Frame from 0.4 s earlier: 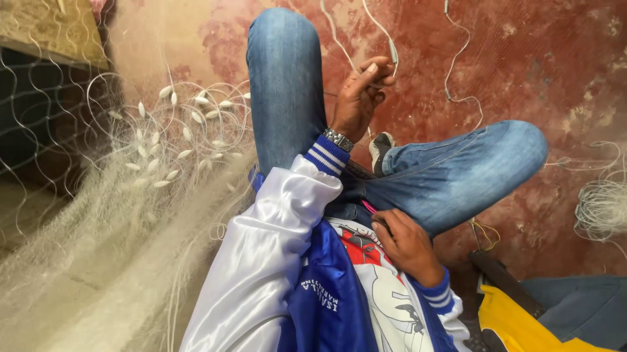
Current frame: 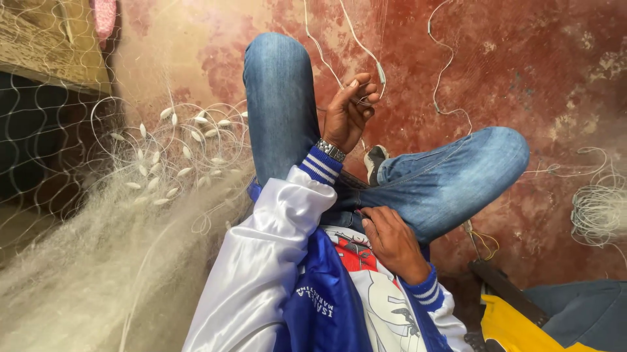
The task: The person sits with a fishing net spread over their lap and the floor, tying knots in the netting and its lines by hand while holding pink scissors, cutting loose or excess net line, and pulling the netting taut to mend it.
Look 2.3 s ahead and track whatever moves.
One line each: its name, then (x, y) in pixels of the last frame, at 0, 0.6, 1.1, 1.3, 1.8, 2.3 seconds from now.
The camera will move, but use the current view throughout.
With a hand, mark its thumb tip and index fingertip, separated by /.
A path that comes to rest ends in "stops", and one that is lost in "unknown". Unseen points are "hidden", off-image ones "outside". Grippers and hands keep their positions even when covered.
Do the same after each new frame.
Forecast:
right hand: (364, 221)/(361, 212) (365, 222)/(365, 212) (367, 223)/(360, 210) (373, 219)/(370, 213) (376, 227)/(375, 224) (382, 230)/(370, 219)

